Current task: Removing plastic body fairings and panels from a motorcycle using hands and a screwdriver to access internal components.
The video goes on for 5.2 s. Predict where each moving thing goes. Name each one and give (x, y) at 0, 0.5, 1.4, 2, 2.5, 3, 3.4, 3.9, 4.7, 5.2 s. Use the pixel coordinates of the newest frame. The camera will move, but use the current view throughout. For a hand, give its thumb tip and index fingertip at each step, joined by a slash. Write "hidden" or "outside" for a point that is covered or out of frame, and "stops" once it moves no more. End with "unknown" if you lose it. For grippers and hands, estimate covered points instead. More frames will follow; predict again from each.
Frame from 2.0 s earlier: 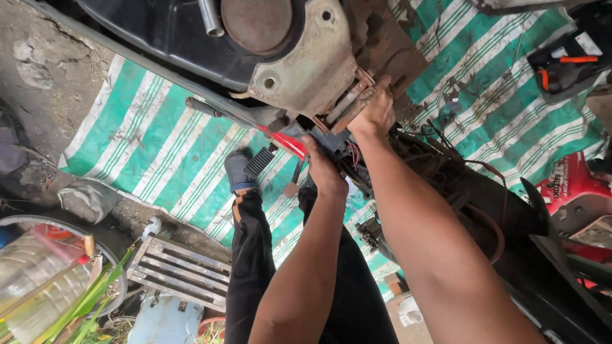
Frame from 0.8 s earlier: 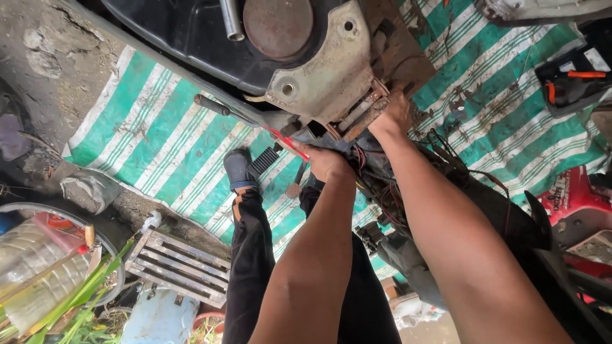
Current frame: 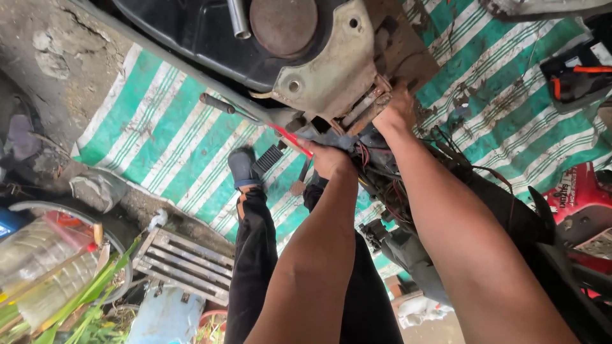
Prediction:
black and red side fairing: (228, 96) (228, 102) (224, 100) (220, 97) (216, 93) (219, 98) (214, 91) (198, 85) (248, 127) (248, 114)
black and red side fairing: hidden hidden (359, 49) (362, 56) (357, 48) (361, 56) (370, 63) (362, 13) (377, 69) (377, 69)
left hand: (303, 130)/(334, 150) (318, 141)/(310, 149) (328, 117)/(257, 120) (343, 117)/(295, 112) (341, 119)/(293, 106) (335, 126)/(287, 104) (300, 115)/(250, 93) (286, 132)/(255, 92) (250, 137)/(282, 22) (290, 128)/(367, 47)
right hand: (377, 78)/(388, 89) (381, 86)/(381, 96) (366, 71)/(374, 80) (370, 73)/(374, 86) (375, 61)/(382, 97) (374, 68)/(375, 88) (357, 77)/(376, 62) (363, 47)/(372, 36) (347, 143)/(321, 151) (354, 159)/(327, 156)

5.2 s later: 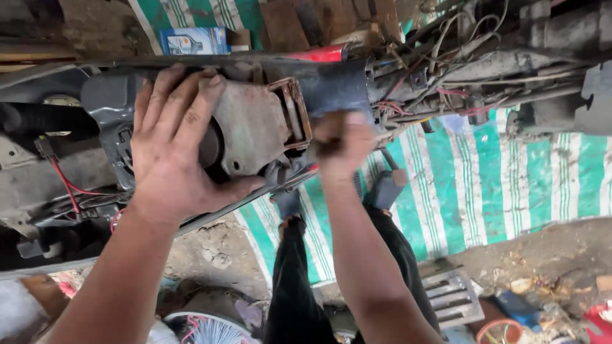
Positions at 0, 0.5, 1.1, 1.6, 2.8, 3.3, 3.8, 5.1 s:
black and red side fairing: (258, 194) (255, 196) (269, 196) (266, 198) (322, 149) (309, 163) (300, 167) (335, 118)
black and red side fairing: (277, 65) (277, 65) (277, 65) (277, 65) (277, 65) (277, 65) (277, 65) (285, 86)
left hand: (267, 178)/(217, 85) (259, 176)/(214, 79) (263, 180)/(218, 80) (259, 181)/(215, 83) (261, 174)/(216, 77) (264, 182)/(219, 81) (259, 187)/(211, 82) (356, 80)/(361, 57)
right hand: (358, 125)/(342, 147) (391, 161)/(368, 174) (409, 174)/(397, 165) (351, 133)/(335, 153) (357, 153)/(347, 169) (364, 131)/(373, 147) (349, 134)/(358, 139) (338, 129)/(316, 144)

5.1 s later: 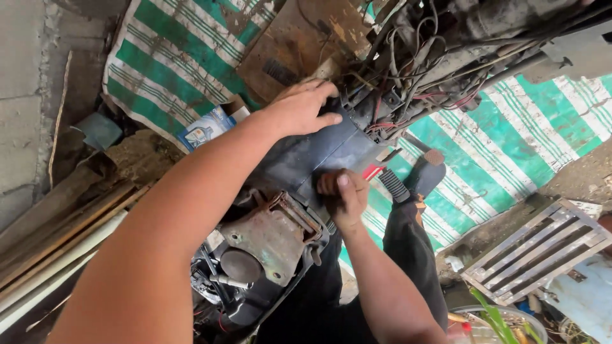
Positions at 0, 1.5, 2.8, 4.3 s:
black and red side fairing: (339, 167) (340, 175) (339, 174) (335, 180)
black and red side fairing: (287, 158) (300, 156) (304, 148) (298, 155)
left hand: (340, 123)/(336, 95) (351, 119)/(327, 95) (358, 94)/(332, 91) (362, 129)/(351, 110)
right hand: (346, 177)/(335, 195) (361, 139)/(381, 139) (356, 134)/(378, 136) (359, 136)/(391, 133)

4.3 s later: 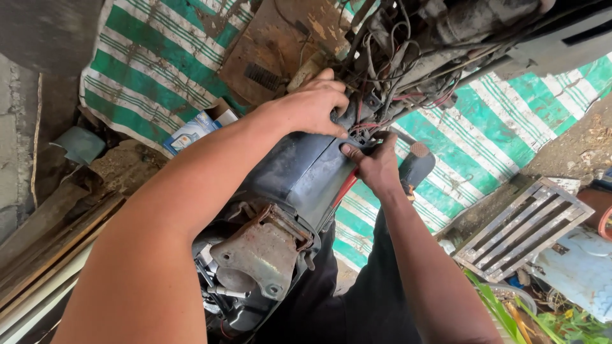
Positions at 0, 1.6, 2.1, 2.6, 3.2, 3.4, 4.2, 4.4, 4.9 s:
black and red side fairing: (323, 186) (314, 191) (312, 189) (321, 183) (322, 193) (324, 195) (325, 207) (320, 216) (275, 300)
black and red side fairing: (285, 164) (291, 168) (291, 164) (292, 163) (290, 174) (283, 172) (159, 196) stops
left hand: (344, 136)/(332, 118) (344, 154)/(336, 115) (341, 152)/(333, 119) (341, 152)/(332, 115) (345, 150)/(336, 113) (340, 147)/(331, 107) (215, 130)/(209, 114) (137, 258)/(143, 210) outside
right hand: (342, 144)/(373, 137) (353, 200)/(357, 203) (358, 182)/(357, 198) (376, 187)/(364, 207) (361, 180)/(351, 198) (366, 155)/(384, 145) (364, 178)/(381, 151) (352, 181)/(376, 143) (452, 219)/(459, 209)

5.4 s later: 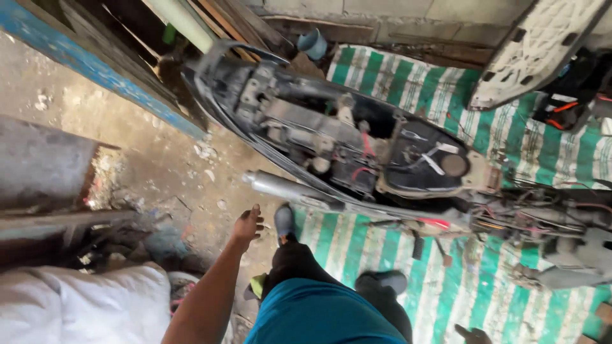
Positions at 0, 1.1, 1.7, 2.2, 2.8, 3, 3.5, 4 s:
black and red side fairing: (359, 207) (359, 207) (367, 195) (372, 193) (380, 186) stops
black and red side fairing: (382, 108) (382, 108) (393, 110) stops
left hand: (255, 203)/(260, 213) (208, 71)/(197, 74) (252, 56)/(248, 47) (217, 19)/(219, 19) (279, 123)/(282, 121) (280, 125)/(280, 121) (280, 123)/(275, 129) (270, 119)/(277, 114)
right hand: (448, 320)/(469, 326) (382, 196)/(381, 193) (368, 195)/(370, 196) (375, 191)/(376, 191) (315, 176)/(320, 182) (298, 174)/(304, 179) (288, 162)/(291, 166) (292, 135)/(298, 119)

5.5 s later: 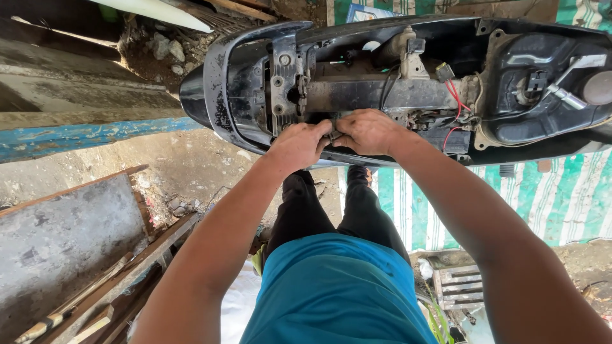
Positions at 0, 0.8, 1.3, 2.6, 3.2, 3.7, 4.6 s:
black and red side fairing: (478, 158) (478, 158) (478, 158) (478, 158) (478, 158) (478, 158) (463, 163)
left hand: (325, 139)/(329, 129) (324, 134)/(329, 126) (330, 136)/(328, 128) (322, 151)/(321, 135) (360, 183)/(358, 164) (514, 184)/(497, 206) (382, 76)/(379, 50)
right hand: (335, 145)/(338, 131) (336, 144)/(341, 131) (338, 142)/(346, 131) (345, 133)/(342, 122) (369, 184)/(381, 156) (470, 242)/(473, 214) (442, 165)/(443, 167)

